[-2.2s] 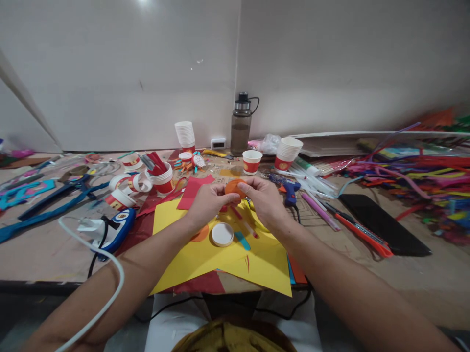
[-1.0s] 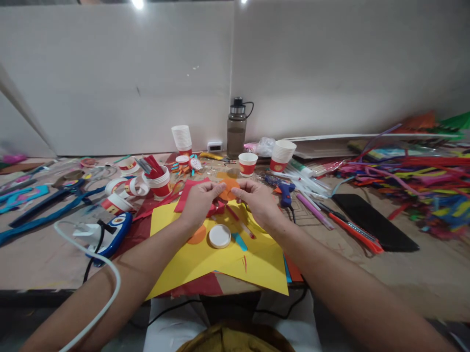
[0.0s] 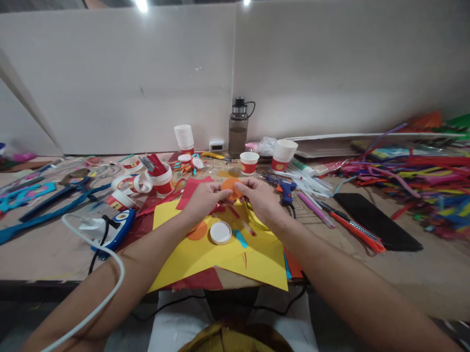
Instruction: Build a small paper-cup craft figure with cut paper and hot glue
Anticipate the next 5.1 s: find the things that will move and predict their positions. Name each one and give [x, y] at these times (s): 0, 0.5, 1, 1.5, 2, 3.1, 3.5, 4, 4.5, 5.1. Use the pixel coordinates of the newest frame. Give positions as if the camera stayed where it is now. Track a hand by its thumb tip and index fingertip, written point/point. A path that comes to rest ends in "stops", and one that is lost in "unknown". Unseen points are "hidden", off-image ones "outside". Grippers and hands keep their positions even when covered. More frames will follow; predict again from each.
orange paper circle: [231, 188] [230, 188] [234, 192] [233, 198] [232, 196] [232, 193] [229, 194] [230, 187] stops
red plastic lid: [219, 206] [219, 206] [219, 206] [219, 206] [219, 206] [219, 206] [209, 210] [216, 199] [219, 201] [221, 196]
left hand: [236, 191]/[232, 195] [234, 192]/[228, 201] [208, 216]/[202, 213] [199, 239]/[195, 232] [204, 226]/[190, 222] [203, 218]/[205, 196] [207, 215]/[208, 197] [217, 203]/[216, 183] [226, 207]/[225, 184] [229, 204]/[228, 181]
right hand: [233, 184]/[236, 188] [233, 187]/[239, 189] [235, 188]/[242, 191] [234, 194]/[239, 196] [234, 192]/[238, 195] [235, 188]/[236, 191] [233, 190]/[235, 194] [235, 185]/[239, 186] stops

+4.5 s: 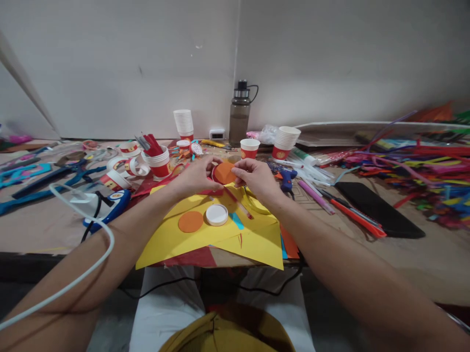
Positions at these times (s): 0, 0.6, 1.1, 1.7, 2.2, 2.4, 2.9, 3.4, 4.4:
red plastic lid: [217, 176] [219, 171] hidden hidden [224, 171] [224, 171] [224, 165] [227, 163] [205, 183]
left hand: [224, 189]/[224, 166] [227, 185]/[227, 163] [230, 185]/[228, 164] [231, 173]/[231, 167] [222, 165]/[226, 164] [222, 165]/[227, 163] [227, 166]/[226, 156] [220, 155]/[223, 159] [209, 157]/[205, 166]
right hand: [231, 169]/[233, 170] [232, 167]/[236, 168] [234, 167]/[237, 168] [233, 168]/[241, 161] [233, 162]/[235, 164] [233, 163]/[236, 163] [230, 170]/[237, 164] [231, 169]/[240, 167] [238, 168]/[244, 166]

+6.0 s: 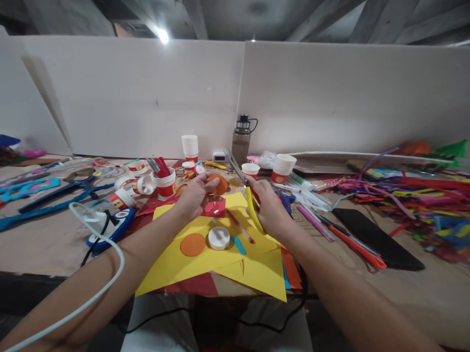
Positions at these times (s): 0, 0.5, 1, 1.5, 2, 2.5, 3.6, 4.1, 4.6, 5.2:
scissors with yellow and orange handles: [246, 183] [242, 196] [242, 197] [241, 197] [241, 198] [248, 189] [242, 197] stops
left hand: [221, 179]/[219, 177] [224, 183]/[221, 179] [227, 185]/[226, 180] [227, 184]/[225, 181] [226, 184]/[224, 182] [227, 188]/[222, 184] [225, 187]/[225, 183] [225, 187]/[222, 186] stops
right hand: [248, 204]/[243, 178] [235, 210]/[237, 190] [236, 209]/[236, 190] [236, 208]/[234, 191] [237, 208]/[234, 192] [240, 198]/[240, 195] [235, 211]/[236, 192] stops

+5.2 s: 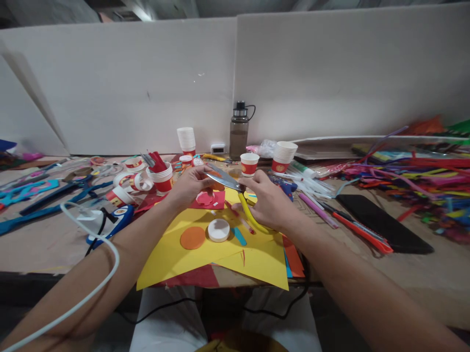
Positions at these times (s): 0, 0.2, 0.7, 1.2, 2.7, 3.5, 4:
left hand: [220, 178]/[216, 177] [222, 181]/[217, 179] [222, 180]/[218, 180] [220, 181]/[218, 176] [219, 181]/[217, 175] [221, 178]/[220, 177] [215, 178]/[226, 170]
right hand: [234, 204]/[236, 184] [234, 205]/[235, 185] [234, 204]/[236, 186] [234, 204]/[236, 185] [234, 201]/[237, 186] [239, 192]/[241, 180] [238, 194]/[243, 184]

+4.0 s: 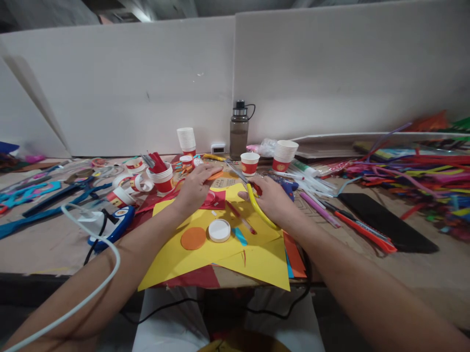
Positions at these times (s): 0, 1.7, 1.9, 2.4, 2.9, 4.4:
orange paper circle: [214, 175] [228, 183] [219, 176] [215, 175] stops
scissors with yellow and orange handles: [246, 182] [255, 170] [247, 180] [242, 185] stops
left hand: [215, 178]/[226, 170] [233, 184]/[228, 179] [223, 174]/[218, 168] [221, 173]/[217, 165] [224, 174]/[218, 167] [223, 174]/[219, 169]
right hand: [239, 194]/[244, 184] [243, 178]/[241, 170] [236, 193]/[239, 176] [231, 202]/[235, 182] stops

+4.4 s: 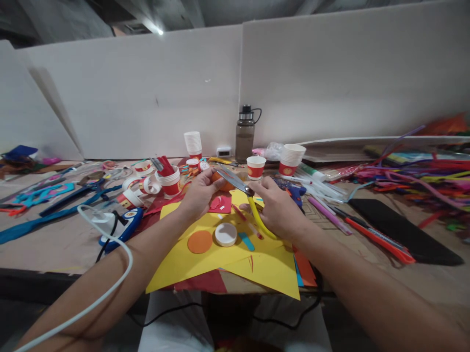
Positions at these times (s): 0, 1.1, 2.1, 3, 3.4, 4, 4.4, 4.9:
orange paper circle: [221, 182] [221, 182] [225, 193] [222, 188] [229, 201] [233, 217] [233, 217] [229, 216]
scissors with yellow and orange handles: [248, 192] [248, 193] [255, 197] [253, 190] [255, 198] [251, 199] [258, 198] [258, 198]
left hand: [230, 178]/[226, 173] [229, 183]/[227, 180] [230, 186]/[229, 186] [228, 186]/[227, 182] [234, 198]/[233, 193] [230, 198]/[233, 197] [215, 194]/[215, 192] [228, 203]/[233, 202]
right hand: [240, 205]/[244, 188] [240, 208]/[243, 194] [256, 205]/[257, 197] [249, 201]/[253, 189] [259, 207]/[261, 196] [247, 203]/[248, 203] [246, 206]/[246, 206] [235, 220]/[233, 212]

